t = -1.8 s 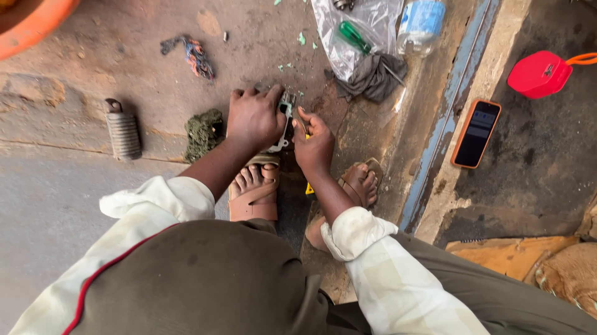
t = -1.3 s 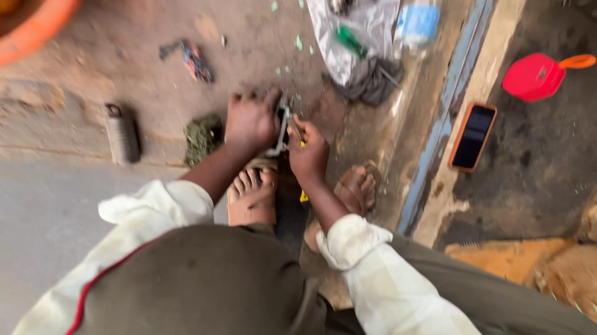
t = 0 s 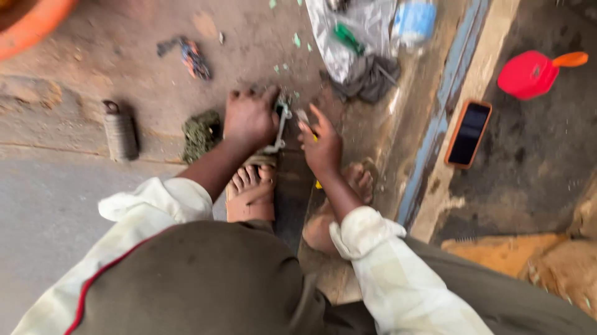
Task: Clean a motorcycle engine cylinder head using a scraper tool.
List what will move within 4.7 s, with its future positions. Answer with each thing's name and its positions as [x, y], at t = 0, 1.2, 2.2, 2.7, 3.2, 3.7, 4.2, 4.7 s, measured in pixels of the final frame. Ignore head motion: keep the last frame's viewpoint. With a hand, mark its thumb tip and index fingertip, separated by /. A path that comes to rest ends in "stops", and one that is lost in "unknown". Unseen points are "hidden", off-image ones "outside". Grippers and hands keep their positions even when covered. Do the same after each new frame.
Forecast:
yellow utility knife scraper: [316, 149] [340, 117] [333, 128] [341, 129] [325, 135] [318, 146] stops
left hand: [270, 116]/[274, 88] [284, 121]/[274, 89] [284, 123]/[274, 94] [284, 123]/[274, 95] [284, 120]/[274, 91] [276, 120]/[275, 91] stops
right hand: [302, 125]/[310, 107] [305, 115]/[297, 102] [307, 120]/[300, 107] [311, 115]/[309, 105] [303, 112]/[305, 96] [294, 121]/[299, 112] stops

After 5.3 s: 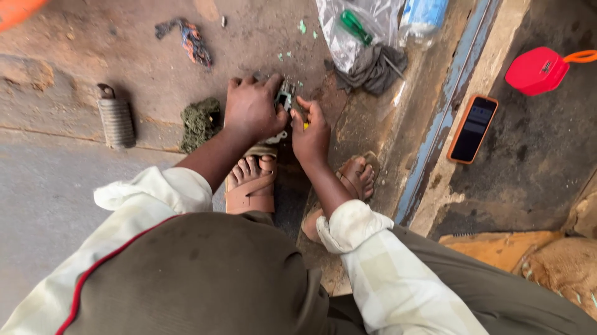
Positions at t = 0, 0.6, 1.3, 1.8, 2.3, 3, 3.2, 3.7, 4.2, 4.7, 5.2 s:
yellow utility knife scraper: [312, 138] [324, 120] [336, 113] [341, 103] [341, 106] [344, 104] [344, 109] [323, 135] [317, 136] stops
left hand: [280, 111]/[276, 83] [276, 112]/[277, 82] [287, 109]/[279, 83] [287, 122]/[277, 71] [287, 120]/[276, 72] [288, 119]/[277, 76] [287, 122]/[278, 76] [286, 118]/[277, 85] [282, 115]/[278, 79] [280, 115]/[277, 82] [277, 112]/[275, 81]
right hand: [294, 112]/[299, 99] [300, 99]/[303, 92] [307, 107]/[299, 96] [309, 100]/[299, 94] [309, 102]/[300, 92] [310, 99]/[299, 91] [313, 99]/[306, 95] [298, 112]/[305, 101] stops

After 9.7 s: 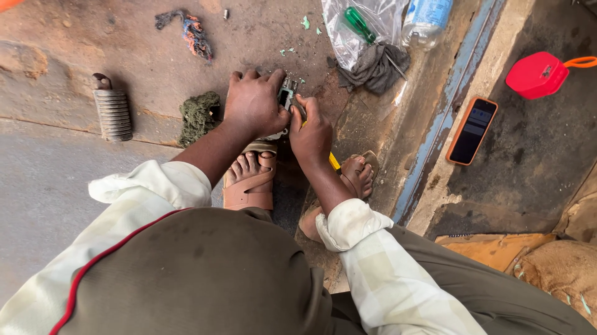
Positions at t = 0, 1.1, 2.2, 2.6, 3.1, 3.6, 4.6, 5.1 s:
left hand: [280, 113]/[278, 78] [281, 110]/[276, 77] [273, 97]/[277, 76] stops
right hand: [295, 108]/[300, 101] [293, 108]/[298, 100] [297, 110]/[301, 103] [297, 112]/[302, 105] [295, 106]/[301, 99] [295, 109]/[299, 102] [290, 118]/[293, 112] [289, 116]/[292, 111]

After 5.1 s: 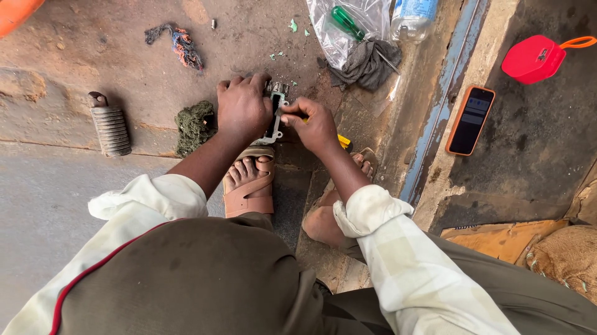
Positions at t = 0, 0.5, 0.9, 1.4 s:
right hand: [282, 117]/[285, 113] [283, 124]/[287, 122] [289, 106]/[293, 104] [284, 114]/[291, 114]

